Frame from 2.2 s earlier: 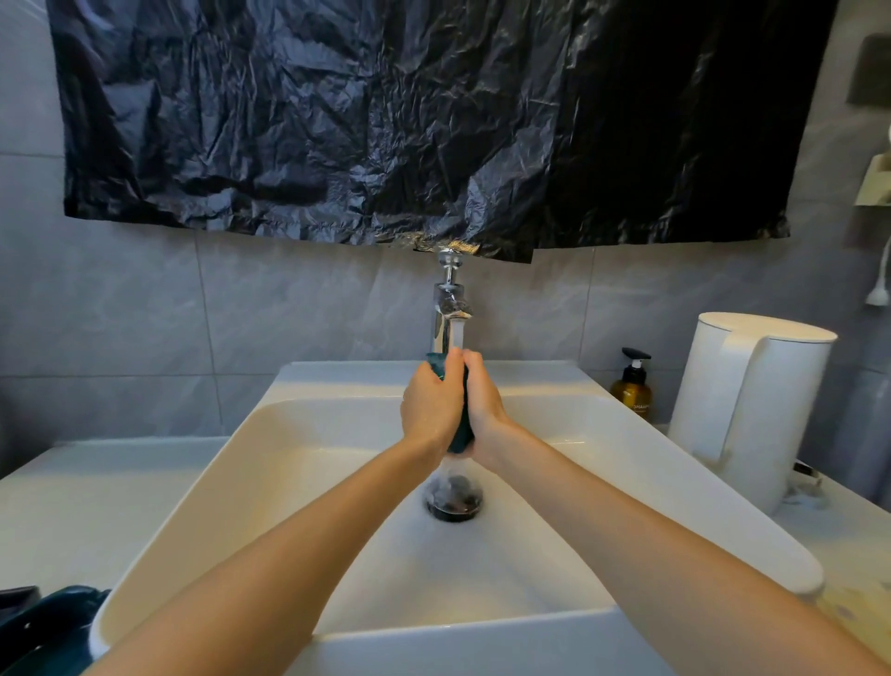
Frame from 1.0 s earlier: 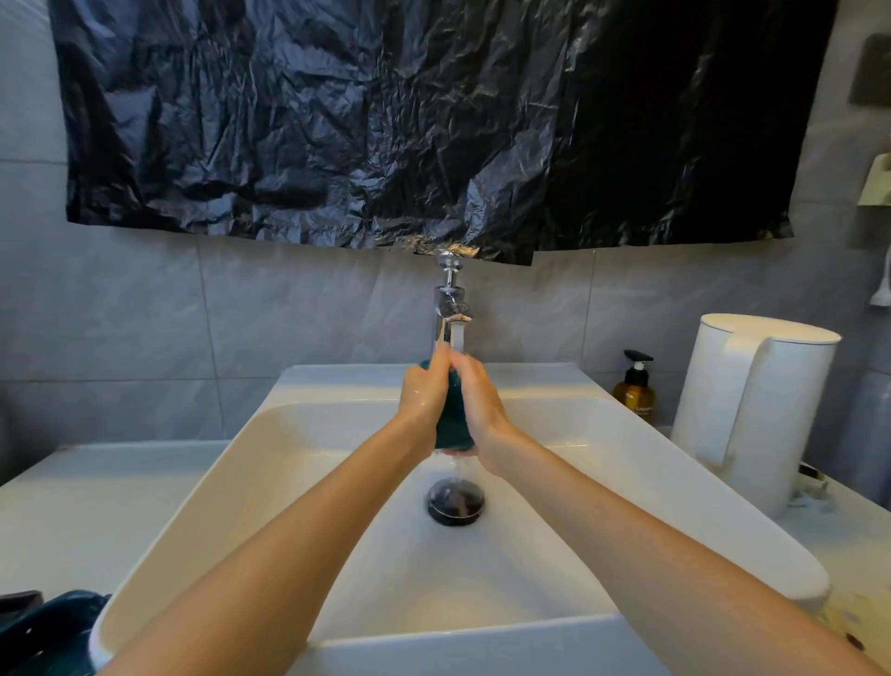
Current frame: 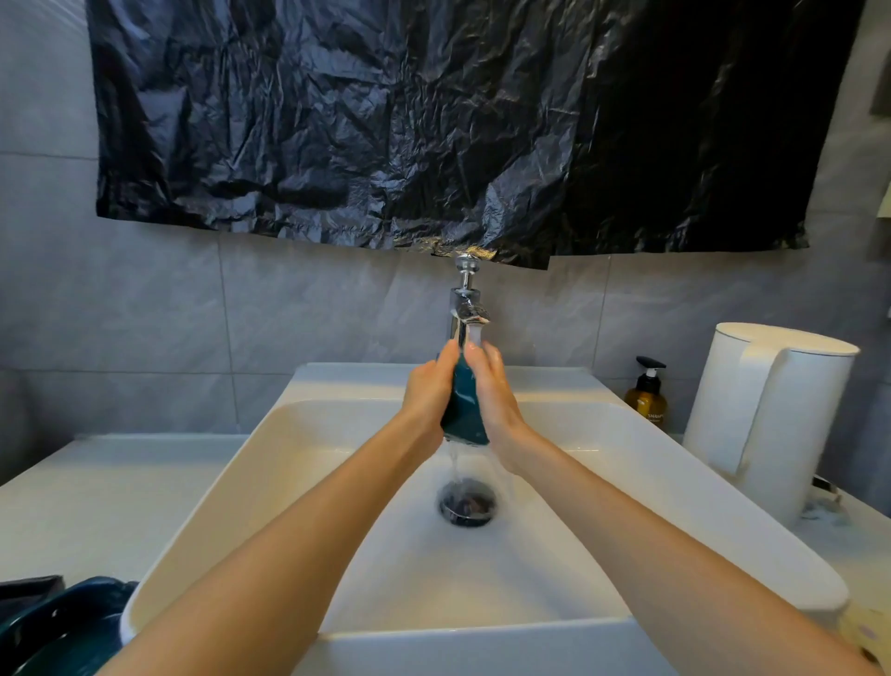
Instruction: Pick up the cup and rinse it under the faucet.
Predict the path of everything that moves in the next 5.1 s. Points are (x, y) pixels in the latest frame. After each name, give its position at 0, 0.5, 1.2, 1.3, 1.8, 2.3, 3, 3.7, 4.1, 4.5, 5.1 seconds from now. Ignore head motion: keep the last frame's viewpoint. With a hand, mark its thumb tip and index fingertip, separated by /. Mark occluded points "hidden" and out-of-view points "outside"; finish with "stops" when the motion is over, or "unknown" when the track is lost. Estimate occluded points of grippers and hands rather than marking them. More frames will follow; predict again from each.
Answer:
teal faceted ceramic cup: (464, 399) (461, 402) (460, 391) (472, 400) (460, 408) (453, 396) (445, 405) (438, 403) (433, 399) (444, 399) (426, 380)
left hand: (458, 342)/(477, 362) (460, 344)/(471, 366) (445, 339)/(464, 359) (467, 347)/(481, 370) (465, 343)/(478, 367) (445, 340)/(459, 368) (433, 354)/(441, 380) (431, 357)/(437, 377) (423, 356)/(432, 374) (433, 363)/(443, 377) (406, 352)/(422, 359)
right hand: (456, 343)/(453, 343) (462, 355)/(450, 353) (452, 350)/(450, 329) (469, 347)/(450, 362) (455, 360)/(445, 353) (456, 355)/(461, 331) (472, 392)/(448, 358) (480, 379)/(458, 366) (476, 379)/(456, 364) (484, 372)/(462, 366) (476, 372)/(458, 357)

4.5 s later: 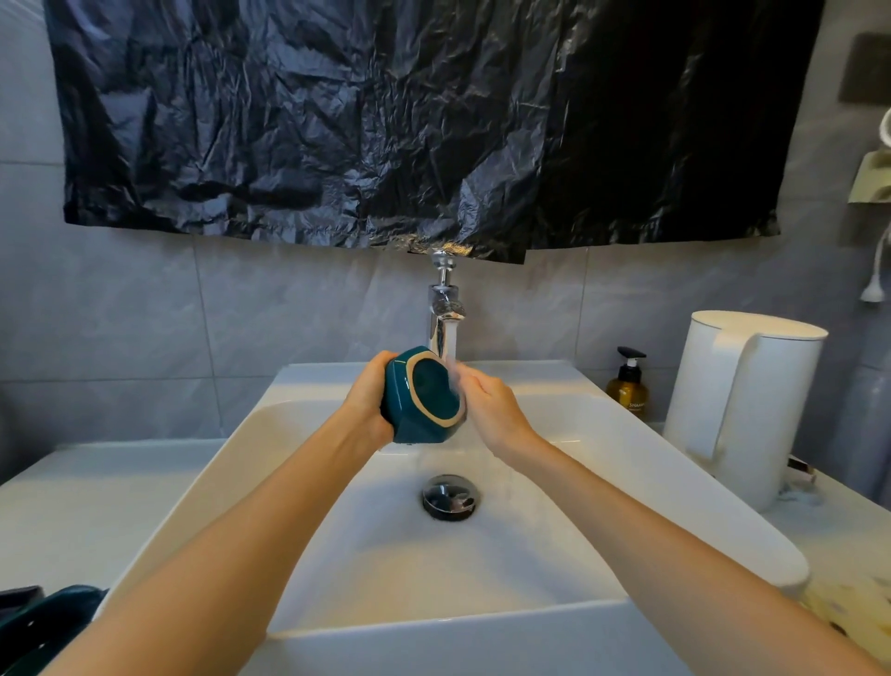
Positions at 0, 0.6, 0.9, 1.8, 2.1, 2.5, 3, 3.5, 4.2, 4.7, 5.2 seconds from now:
teal faceted ceramic cup: (423, 396) (405, 378) (407, 379) (409, 385) (407, 393) (439, 407) (437, 401) (418, 389) (434, 397) (440, 396) (455, 395)
left hand: (411, 361)/(422, 374) (384, 351)/(400, 356) (387, 356)/(403, 356) (380, 353)/(400, 368) (377, 355)/(399, 371) (430, 356)/(451, 373) (430, 364)/(437, 375) (405, 361)/(417, 368) (420, 355)/(431, 369) (428, 353)/(438, 370) (443, 357)/(455, 371)
right hand: (461, 367)/(440, 362) (452, 368)/(436, 354) (447, 361)/(421, 368) (437, 408)/(430, 353) (434, 412)/(430, 368) (454, 393)/(426, 352) (455, 387)/(443, 341) (456, 395)/(443, 382) (497, 335)/(489, 309) (468, 284)/(442, 259) (476, 350)/(455, 382)

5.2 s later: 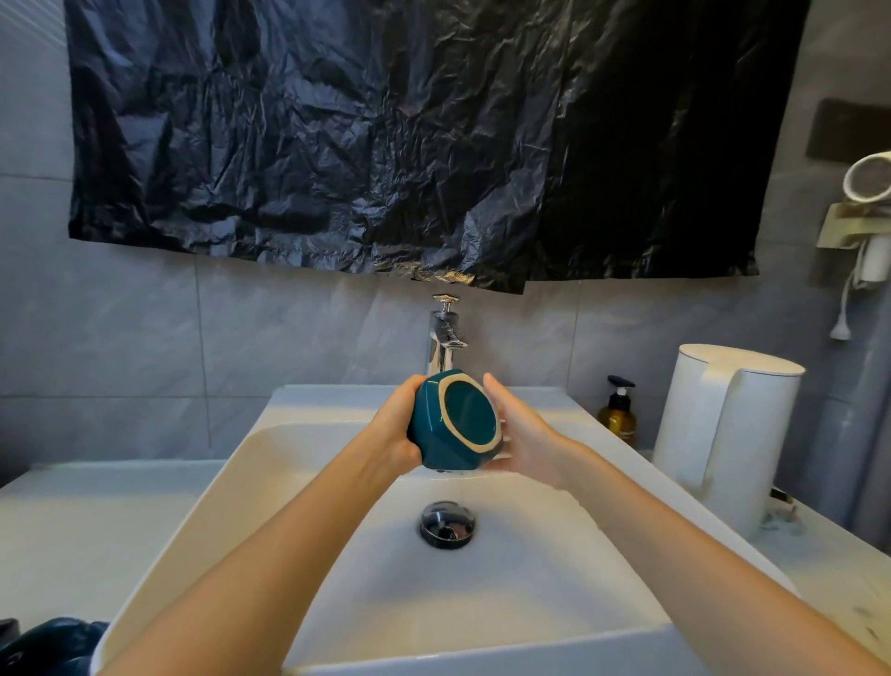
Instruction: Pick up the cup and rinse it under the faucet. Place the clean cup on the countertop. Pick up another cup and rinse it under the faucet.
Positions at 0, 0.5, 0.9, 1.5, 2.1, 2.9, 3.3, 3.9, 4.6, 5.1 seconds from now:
teal faceted ceramic cup: (455, 421) (490, 442) (458, 454) (123, 444) outside (6, 545) (8, 547) (14, 551) (25, 552) (25, 552)
teal faceted ceramic cup: (50, 650) (50, 650) (50, 650) (50, 650) (50, 650) outside outside outside outside (265, 417)
left hand: (445, 383)/(456, 397) (453, 407)/(461, 445) (434, 451)/(437, 464) (24, 424)/(97, 429) outside outside outside outside outside (230, 415)/(240, 425)
right hand: (478, 377)/(456, 408) (490, 406)/(485, 424) (451, 428)/(448, 439) (34, 565)/(130, 435) outside outside outside outside outside (249, 491)/(250, 485)

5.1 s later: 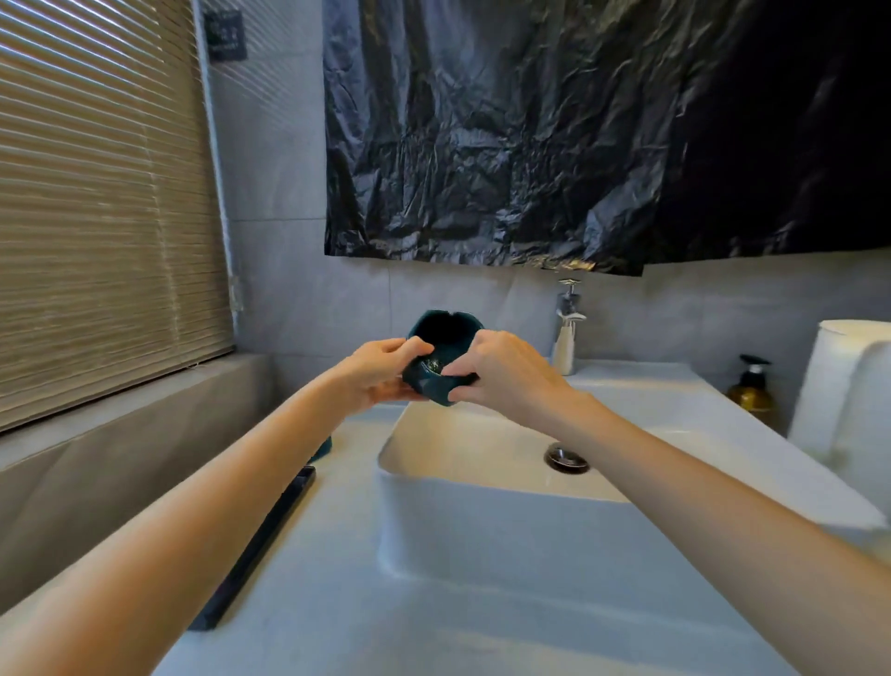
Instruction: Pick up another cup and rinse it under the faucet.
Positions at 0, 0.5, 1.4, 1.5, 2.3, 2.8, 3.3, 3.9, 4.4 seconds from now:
teal faceted ceramic cup: (445, 357) (552, 390) (591, 389) (585, 398) (562, 368) (571, 370) (569, 372) (577, 396) (546, 377)
left hand: (432, 349)/(435, 358) (534, 379)/(533, 376) (579, 406)/(580, 370) (573, 401)/(571, 384) (548, 363)/(549, 366) (553, 360)/(553, 356) (552, 360)/(550, 355) (559, 381)/(565, 402) (531, 365)/(529, 362)
right hand: (446, 385)/(445, 385) (586, 390)/(581, 378) (614, 394)/(605, 364) (609, 396)/(605, 373) (558, 281)/(560, 283) (573, 279)/(555, 264) (556, 276)/(560, 251) (589, 383)/(583, 385) (581, 396)/(554, 383)

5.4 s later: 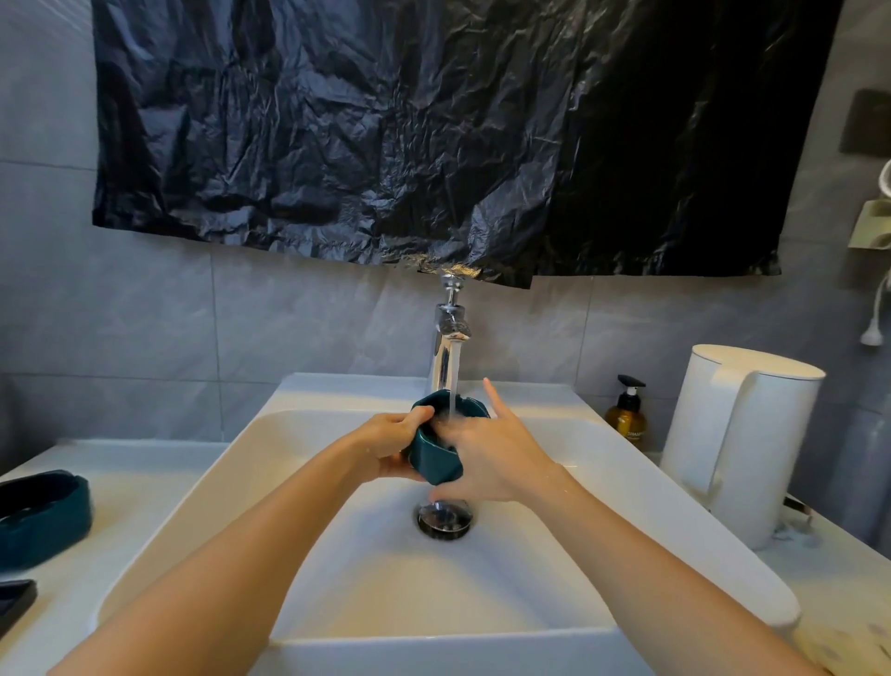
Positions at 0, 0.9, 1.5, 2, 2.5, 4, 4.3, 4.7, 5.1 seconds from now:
teal faceted ceramic cup: (445, 435) (427, 419) (426, 420) (428, 421) (433, 421) (423, 420) (435, 411) (424, 418) (421, 421)
left hand: (431, 411)/(433, 431) (415, 398)/(411, 388) (417, 399)/(410, 386) (421, 399)/(414, 384) (423, 400)/(420, 391) (413, 397)/(411, 400) (427, 404)/(422, 401) (408, 395)/(407, 400) (408, 392)/(406, 396)
right hand: (426, 483)/(423, 426) (465, 452)/(427, 434) (460, 451)/(432, 447) (464, 456)/(443, 453) (465, 463)/(462, 469) (441, 477)/(439, 460) (414, 443)/(418, 435) (421, 460)/(410, 449) (433, 461)/(422, 468)

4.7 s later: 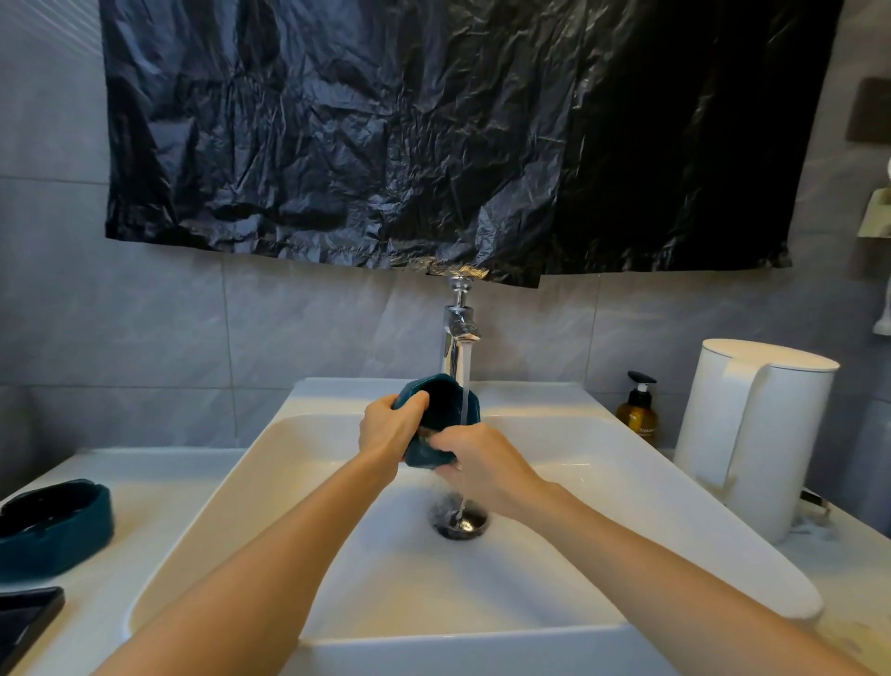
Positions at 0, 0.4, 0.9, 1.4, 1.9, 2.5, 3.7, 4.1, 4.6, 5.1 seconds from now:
teal faceted ceramic cup: (437, 420) (433, 422) (444, 428) (438, 434) (434, 428) (440, 430) (479, 455) (484, 460) (477, 414) (495, 421)
left hand: (421, 397)/(419, 402) (420, 394)/(418, 398) (444, 399)/(438, 414) (434, 399)/(421, 413) (428, 391)/(419, 399) (432, 391)/(420, 405) (450, 472)/(458, 445) (479, 429)/(463, 451) (461, 422)/(465, 438) (471, 437)/(476, 409)
right hand: (435, 461)/(424, 451) (447, 462)/(436, 469) (421, 475)/(415, 425) (433, 482)/(419, 425) (460, 455)/(451, 454) (447, 450)/(450, 426) (481, 419)/(471, 425) (487, 431)/(492, 430) (495, 388)/(486, 366) (511, 389)/(505, 373)

